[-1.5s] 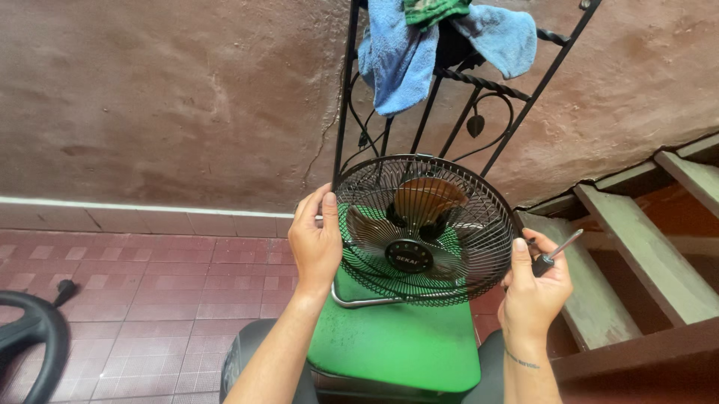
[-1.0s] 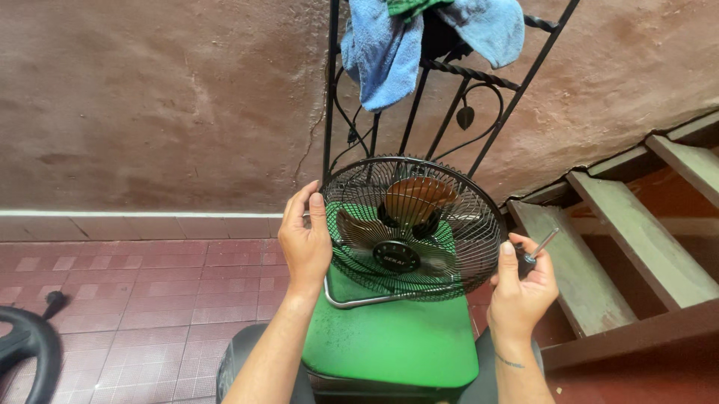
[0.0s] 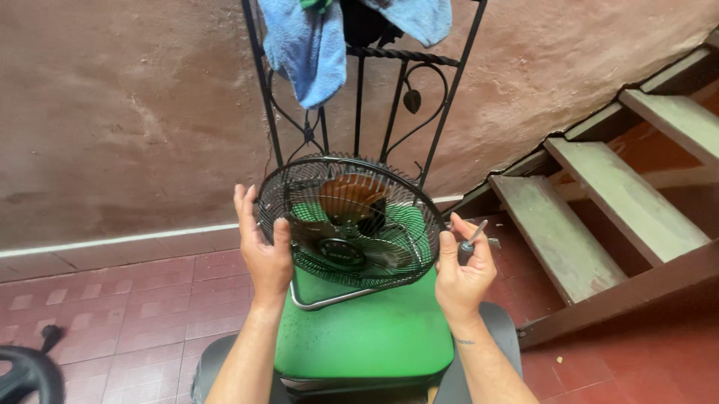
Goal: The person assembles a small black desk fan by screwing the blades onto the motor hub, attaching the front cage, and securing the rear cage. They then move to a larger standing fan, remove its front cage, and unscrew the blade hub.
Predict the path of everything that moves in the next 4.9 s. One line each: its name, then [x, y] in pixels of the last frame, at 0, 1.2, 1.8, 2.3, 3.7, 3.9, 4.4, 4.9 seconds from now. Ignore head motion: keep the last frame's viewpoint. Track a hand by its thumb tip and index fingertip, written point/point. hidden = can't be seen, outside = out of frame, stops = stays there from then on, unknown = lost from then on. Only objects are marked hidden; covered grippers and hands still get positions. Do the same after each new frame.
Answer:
small black desk fan: [349, 222] [352, 225] [366, 219] [375, 218] [383, 253] [381, 243] [380, 250] [375, 250]
black-handled screwdriver: [471, 242] [457, 211] [479, 217] [472, 248] [462, 205] [467, 203] [451, 202] [448, 200]
left hand: [286, 220]/[251, 187] [308, 232]/[261, 185] [331, 238]/[256, 190] [337, 236]/[274, 197] [341, 246]/[298, 213] [342, 249]/[302, 205] [312, 258]/[298, 226] [270, 301]/[294, 319]
right hand: [443, 235]/[454, 219] [441, 239]/[449, 235] [459, 223]/[461, 217] [436, 251]/[472, 222] [454, 200]/[446, 223] [458, 204]/[444, 216] [450, 206]/[446, 203] [445, 205]/[441, 198]

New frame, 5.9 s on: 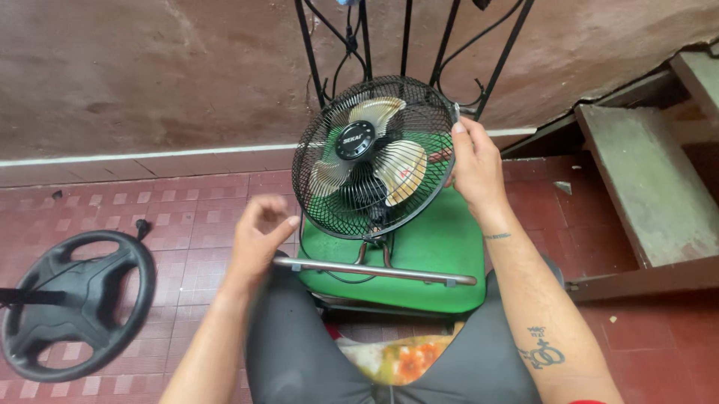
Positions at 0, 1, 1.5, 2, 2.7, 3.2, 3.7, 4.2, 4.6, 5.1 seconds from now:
small black desk fan: [375, 174] [371, 171] [381, 165] [380, 132] [385, 146] [386, 148] [380, 149] [379, 145] [369, 154] [390, 149]
black-handled screwdriver: [457, 116] [458, 123] [486, 128] [490, 137] [499, 143] [495, 159] [508, 147] [466, 167] [444, 178] hidden
left hand: [300, 222]/[284, 206] [387, 249]/[406, 169] [306, 103]/[304, 101] [336, 147]/[259, 93] [289, 172]/[268, 127] [351, 245]/[335, 219] [335, 250]/[321, 214] [326, 227]/[329, 174] [280, 128]/[281, 62] [364, 155]/[287, 105]
right hand: [456, 126]/[447, 119] [446, 124]/[429, 132] [480, 135]/[454, 126] [467, 143]/[473, 91] [475, 160]/[479, 108] [466, 185]/[458, 123] [493, 169]/[469, 126] [454, 211]/[468, 193] [439, 186]/[453, 176] [442, 176]/[453, 172]

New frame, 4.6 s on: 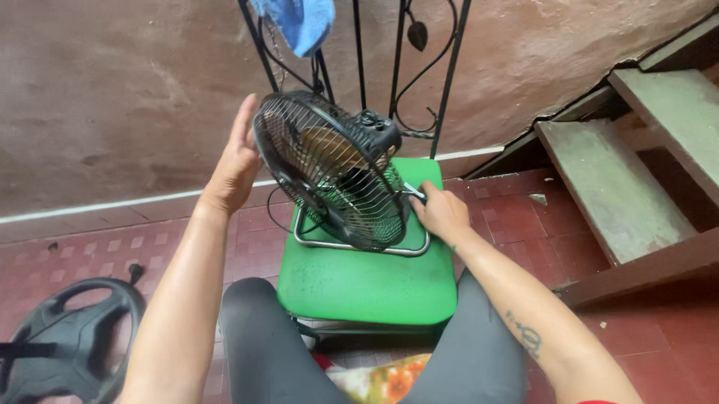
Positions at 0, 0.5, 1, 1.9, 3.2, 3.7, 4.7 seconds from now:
small black desk fan: [339, 174] [358, 168] [367, 165] [372, 169] [417, 161] [446, 212] [415, 144]
left hand: [249, 156]/[253, 100] [328, 174]/[256, 135] [336, 176]/[259, 140] [272, 159]/[272, 139] [287, 201]/[302, 211] [295, 263]/[311, 264] [291, 174]/[312, 180]
right hand: [411, 199]/[423, 190] [412, 190]/[424, 186] [414, 198]/[421, 181] [411, 199]/[421, 177] [494, 162]/[476, 130] [493, 161]/[479, 129] [515, 164]/[509, 123]

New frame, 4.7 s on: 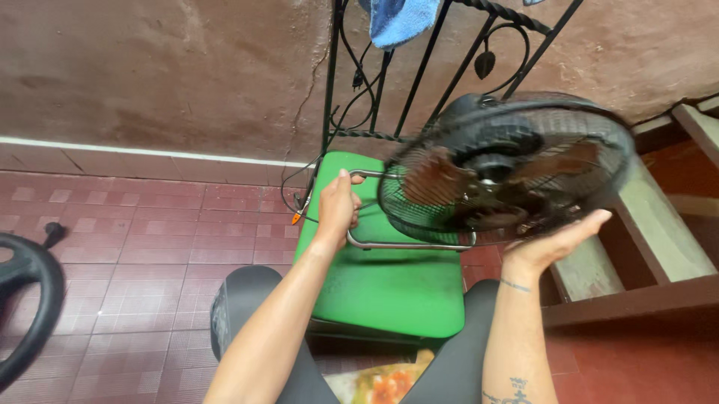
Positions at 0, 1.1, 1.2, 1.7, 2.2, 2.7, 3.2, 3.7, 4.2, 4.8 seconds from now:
small black desk fan: [494, 174] [448, 190] [437, 187] [416, 182] [429, 185] [429, 185] [429, 185] hidden hidden hidden
black-handled screwdriver: hidden [534, 222] [536, 221] [548, 214] [559, 207] [394, 139] outside outside outside outside
left hand: [340, 172]/[358, 182] [366, 174]/[365, 147] [342, 175]/[350, 157] [335, 218]/[341, 204] [314, 189]/[303, 163] [373, 199]/[320, 125] outside unknown
right hand: [603, 218]/[590, 177] [558, 220]/[524, 199] [538, 205]/[505, 202] [451, 232]/[455, 227] [544, 214]/[530, 211] [519, 187]/[517, 171] [8, 1]/outside outside unknown

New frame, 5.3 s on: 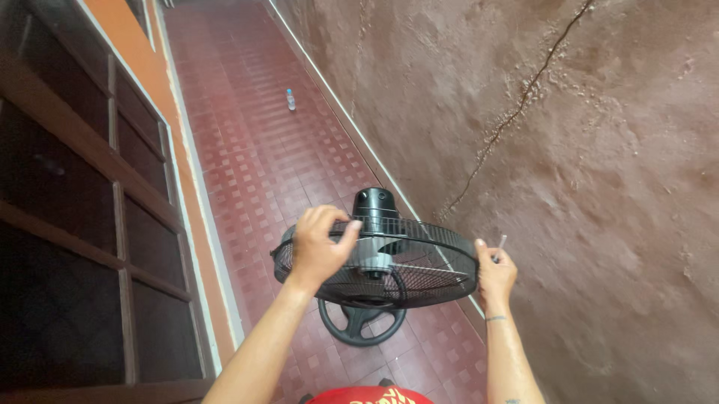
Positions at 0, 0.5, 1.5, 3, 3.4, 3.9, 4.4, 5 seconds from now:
black-handled screwdriver: [498, 250] [506, 236] hidden [495, 209] [498, 215] [510, 265] [522, 310] [579, 391]
large fan's front wire cage: [374, 273] [389, 246] [380, 169] [400, 150] [402, 156] [426, 225] [453, 258] [506, 301]
left hand: [357, 223]/[344, 221] [294, 217]/[297, 214] [280, 148]/[282, 141] [306, 122]/[296, 119] [298, 145]/[292, 132] [328, 228]/[319, 210] [370, 248]/[361, 230] [443, 251]/[446, 242]
right hand: [481, 242]/[481, 256] [495, 230]/[488, 237] [481, 198]/[471, 200] [488, 199]/[479, 194] [491, 206]/[480, 203] [498, 259]/[498, 255] [531, 296]/[525, 291] [583, 385]/[573, 374]

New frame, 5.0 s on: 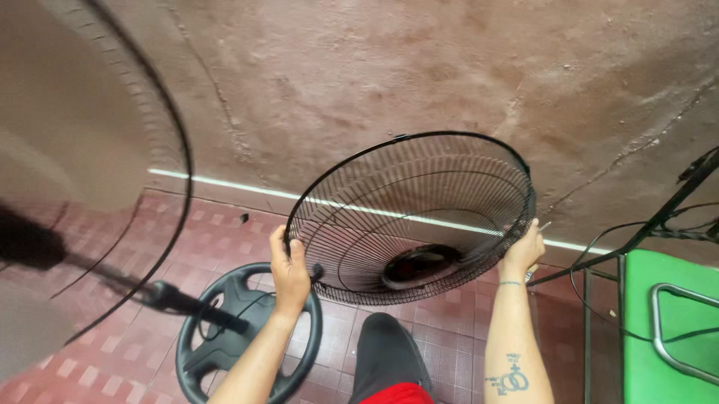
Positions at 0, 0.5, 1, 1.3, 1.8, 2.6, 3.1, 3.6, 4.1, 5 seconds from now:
black-handled screwdriver: [541, 229] [515, 257] [511, 256] [504, 255] [488, 253] [364, 296] outside outside [51, 381] [44, 378]
large fan's front wire cage: [411, 219] [417, 240] [416, 245] [421, 238] [431, 263] [431, 263] [431, 263] hidden hidden hidden
grey three-blade fan propeller: [39, 157] [39, 157] [39, 157] [39, 157] [39, 157] [39, 157] [39, 157] [45, 178] [39, 174] [31, 185]
left hand: [296, 243]/[289, 227] [336, 215]/[342, 212] [337, 217]/[336, 223] [352, 209]/[340, 206] [350, 235]/[324, 211] outside/[244, 367] outside outside outside outside
right hand: [539, 220]/[522, 219] [517, 244]/[507, 250] [512, 246]/[505, 249] [504, 246]/[506, 242] [484, 245]/[491, 236] [351, 281]/[353, 262] outside outside outside outside

